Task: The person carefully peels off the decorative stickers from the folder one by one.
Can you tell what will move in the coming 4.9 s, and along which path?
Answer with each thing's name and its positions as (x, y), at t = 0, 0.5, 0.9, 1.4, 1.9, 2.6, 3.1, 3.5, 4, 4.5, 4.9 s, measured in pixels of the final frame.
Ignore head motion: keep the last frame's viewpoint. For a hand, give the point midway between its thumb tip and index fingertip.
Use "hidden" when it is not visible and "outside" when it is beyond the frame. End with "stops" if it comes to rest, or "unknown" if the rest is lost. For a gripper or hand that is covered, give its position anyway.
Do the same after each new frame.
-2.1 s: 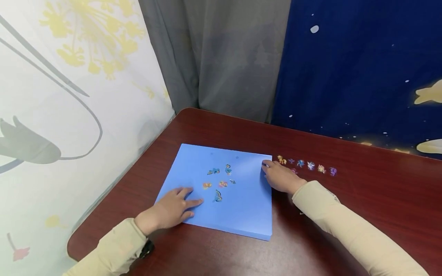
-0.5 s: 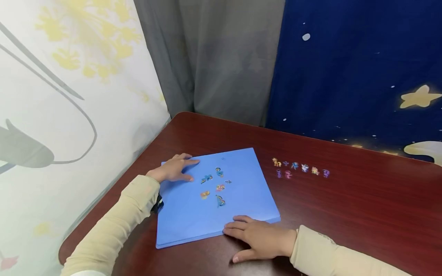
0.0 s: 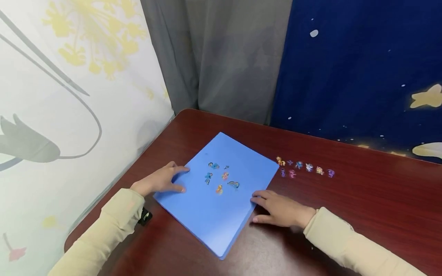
blue folder: (220, 189) (227, 183) stops
flying blue pony sticker: (234, 185) (234, 185) (234, 185) (234, 185) (234, 185) (235, 172) (236, 173) (238, 175) (239, 177) (242, 176) (270, 174)
left hand: (183, 181) (188, 198) (195, 181) (204, 183) stops
right hand: (248, 210) (256, 188) (256, 188) (255, 188) (240, 172) (239, 173) (238, 173) (239, 174) (240, 178) (244, 176) (270, 174)

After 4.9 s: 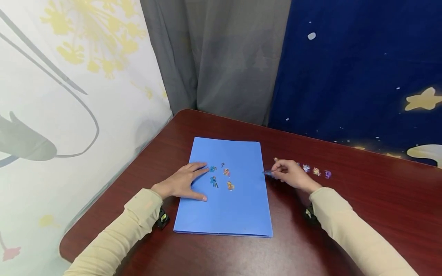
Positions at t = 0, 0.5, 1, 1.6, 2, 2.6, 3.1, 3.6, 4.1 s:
flying blue pony sticker: (268, 173) (300, 175) (302, 177) stops
right hand: (268, 174) (300, 175) (303, 178) (302, 177) (301, 177) (298, 178) (251, 174) (228, 181) (224, 183)

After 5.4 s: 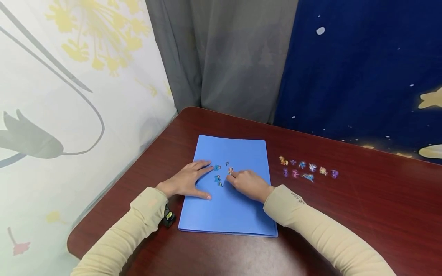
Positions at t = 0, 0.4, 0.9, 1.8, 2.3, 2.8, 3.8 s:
orange pony sticker: hidden hidden (236, 186) (307, 176) (320, 179) stops
right hand: (226, 183) (229, 187) (233, 188) (304, 172) (319, 178) stops

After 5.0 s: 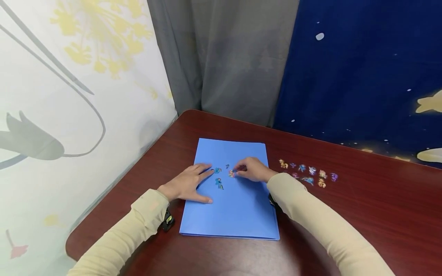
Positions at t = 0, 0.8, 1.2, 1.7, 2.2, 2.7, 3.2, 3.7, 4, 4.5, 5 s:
yellow and pink pony sticker: (231, 174) (231, 174) (231, 175) (231, 177) (234, 178) (242, 170) (269, 173) (305, 178) (322, 178) (334, 184) (333, 186)
right hand: (231, 172) (228, 172) (228, 175) (227, 176) (231, 178) (239, 172) (264, 170) (302, 176) (320, 178) (332, 183) (332, 187)

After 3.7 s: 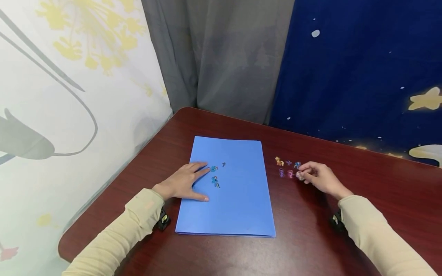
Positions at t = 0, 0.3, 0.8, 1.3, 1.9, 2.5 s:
yellow and pink pony sticker: (300, 176) (317, 175) (329, 181) stops
right hand: (297, 173) (315, 175) (327, 180) (327, 184) (325, 183) (326, 187)

